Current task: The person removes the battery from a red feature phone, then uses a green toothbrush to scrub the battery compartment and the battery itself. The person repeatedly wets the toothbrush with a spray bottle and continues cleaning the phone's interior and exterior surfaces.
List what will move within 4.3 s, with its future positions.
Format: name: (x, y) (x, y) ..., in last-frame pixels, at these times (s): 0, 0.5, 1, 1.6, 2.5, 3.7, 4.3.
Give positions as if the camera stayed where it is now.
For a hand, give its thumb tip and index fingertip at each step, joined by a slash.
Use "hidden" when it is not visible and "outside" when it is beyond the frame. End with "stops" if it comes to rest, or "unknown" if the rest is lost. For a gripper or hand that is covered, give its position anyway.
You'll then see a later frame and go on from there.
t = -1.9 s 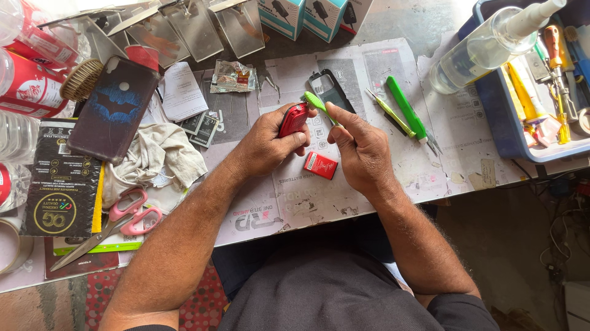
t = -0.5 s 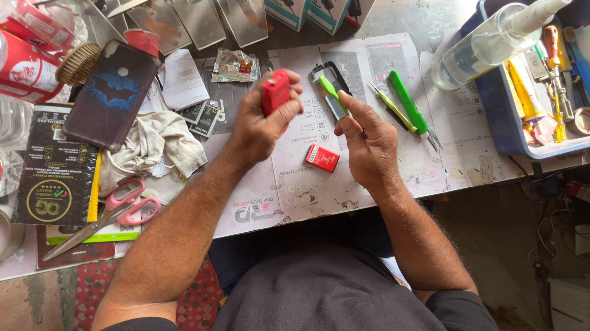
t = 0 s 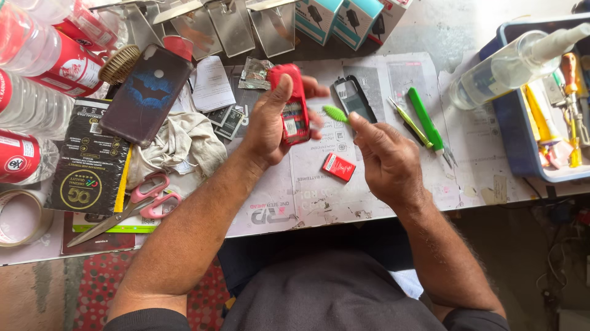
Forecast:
red feature phone: (290, 105) (315, 128) (315, 131) (312, 134) (315, 136) stops
green toothbrush: (355, 124) (334, 144) (331, 140) (327, 147) (339, 136) (333, 152) (336, 143)
left hand: (284, 77)/(313, 86) (293, 88)/(341, 122) (293, 89)/(344, 124) (292, 93)/(344, 126) (301, 97)/(339, 140) (303, 104)/(341, 140) (308, 105)/(340, 138)
right hand: (357, 140)/(354, 115) (352, 150)/(331, 132) (350, 150)/(325, 137) (348, 147)/(326, 136) (356, 142)/(332, 127) (353, 154)/(324, 147) (352, 145)/(331, 136)

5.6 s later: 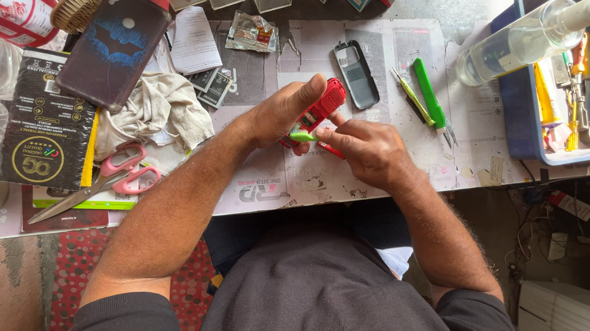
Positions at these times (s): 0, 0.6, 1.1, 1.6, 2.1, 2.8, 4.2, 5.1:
green toothbrush: (321, 139) (330, 127) (328, 132) (330, 129) (326, 121) (330, 127) stops
left hand: (314, 78)/(333, 115) (320, 86)/(328, 121) (320, 87)/(330, 121) (322, 90)/(329, 122) (317, 89)/(336, 120) (320, 88)/(331, 125) (321, 92)/(331, 128) (328, 100)/(332, 131)
right hand: (342, 137)/(321, 127) (351, 130)/(327, 118) (349, 135)/(323, 121) (347, 127)/(326, 119) (347, 114)/(322, 112) (348, 125)/(325, 121) (348, 126)/(324, 117) (346, 132)/(322, 123)

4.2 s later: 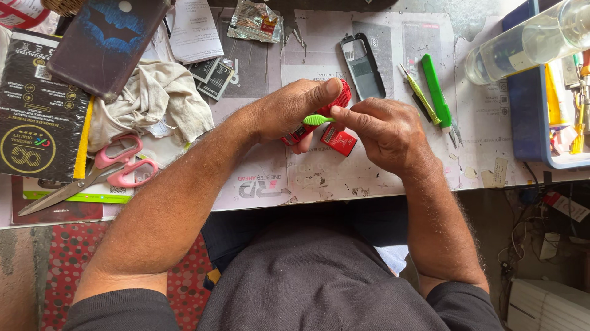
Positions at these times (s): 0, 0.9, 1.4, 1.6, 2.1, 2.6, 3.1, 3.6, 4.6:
left hand: (330, 83)/(335, 121) (337, 92)/(336, 125) (337, 92)/(336, 127) (337, 92)/(336, 126) (337, 93)/(336, 125) (338, 95)/(336, 125) (344, 103)/(334, 122) (344, 100)/(336, 123) (344, 105)/(332, 126)
right hand: (353, 119)/(329, 110) (350, 125)/(327, 115) (349, 126)/(327, 114) (352, 126)/(327, 114) (351, 126)/(328, 114) (350, 126)/(329, 115) (343, 127)/(332, 119) stops

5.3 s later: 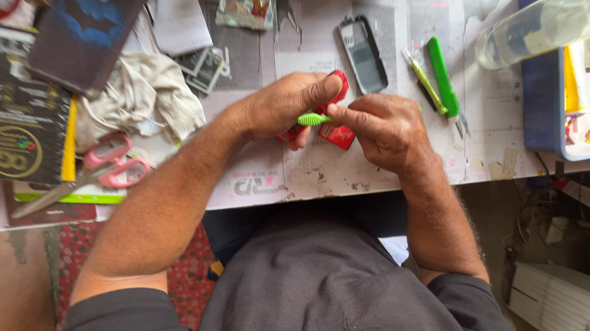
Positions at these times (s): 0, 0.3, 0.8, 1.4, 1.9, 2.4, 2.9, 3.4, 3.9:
red feature phone: (318, 106) (313, 98) (310, 88) (315, 87) (316, 88) (315, 92) (315, 92) (318, 86) (309, 53)
green toothbrush: (332, 120) (342, 105) (338, 96) (338, 107) (326, 120) (324, 122) (335, 121) (349, 97) (384, 96)
left hand: (329, 81)/(328, 118) (317, 55)/(337, 114) (305, 27)/(341, 100) (291, 23)/(350, 75) (298, 22)/(354, 78) (300, 35)/(348, 86) (300, 36)/(349, 84) (292, 20)/(355, 77) (312, 27)/(343, 30)
right hand: (353, 117)/(330, 108) (361, 112)/(338, 94) (357, 92)/(343, 76) (349, 111)/(325, 86) (346, 120)/(325, 103) (350, 122)/(327, 108) (362, 114)/(339, 104) (360, 96)/(347, 77) (365, 97)/(378, 64)

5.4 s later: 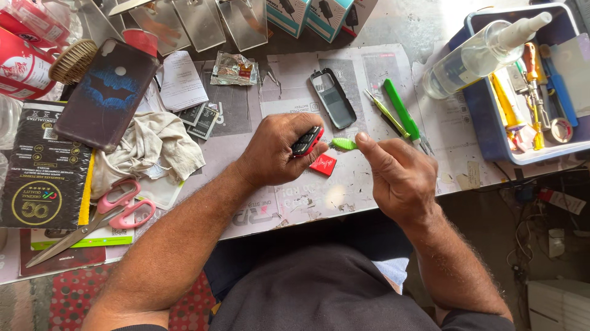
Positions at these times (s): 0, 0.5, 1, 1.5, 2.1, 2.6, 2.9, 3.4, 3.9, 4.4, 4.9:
red feature phone: (307, 143) (305, 139) (305, 138) (304, 137) (305, 131) (372, 75) outside (483, 11) (496, 7) outside (343, 149)
green toothbrush: (363, 148) (347, 150) (342, 153) (348, 144) (339, 151) (467, 104) (479, 100) (479, 100) (482, 100) (461, 112) (386, 183)
left hand: (328, 149)/(320, 131) (318, 143)/(318, 125) (314, 143)/(318, 121) (321, 142)/(320, 124) (312, 133)/(315, 118) (390, 79)/(392, 73) outside/(489, 4) (504, 36)/(484, 34) (511, 39)/(494, 33) (518, 12)/(498, 18) (355, 153)/(355, 143)
right hand: (367, 150)/(358, 133) (356, 151)/(344, 135) (353, 152)/(341, 138) (352, 150)/(344, 135) (354, 152)/(345, 136) (453, 113)/(481, 84) (465, 106)/(494, 79) (468, 105)/(493, 79) (471, 103)/(497, 77) (473, 102)/(489, 74) (376, 198)/(390, 178)

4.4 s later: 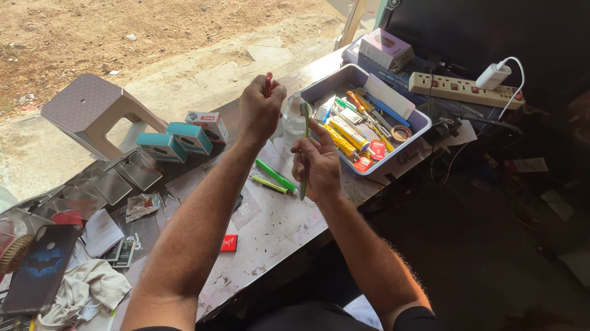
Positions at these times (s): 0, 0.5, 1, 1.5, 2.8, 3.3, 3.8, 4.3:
red feature phone: (268, 86) (225, 213) (223, 218) (223, 221) (220, 221) (222, 220) (224, 214) (221, 223)
green toothbrush: (306, 147) (256, 220) (247, 222) (241, 222) (239, 222) (243, 219) (248, 231) (249, 216)
left hand: (286, 86)/(282, 93) (235, 211)/(231, 205) (230, 221)/(225, 206) (230, 221)/(224, 208) (228, 220)/(222, 212) stops
right hand: (304, 139)/(306, 118) (262, 234)/(247, 217) (255, 232)/(239, 220) (247, 232)/(231, 220) (252, 229)/(232, 220) (251, 230)/(233, 219) (254, 241)/(239, 225) (251, 224)/(238, 212)

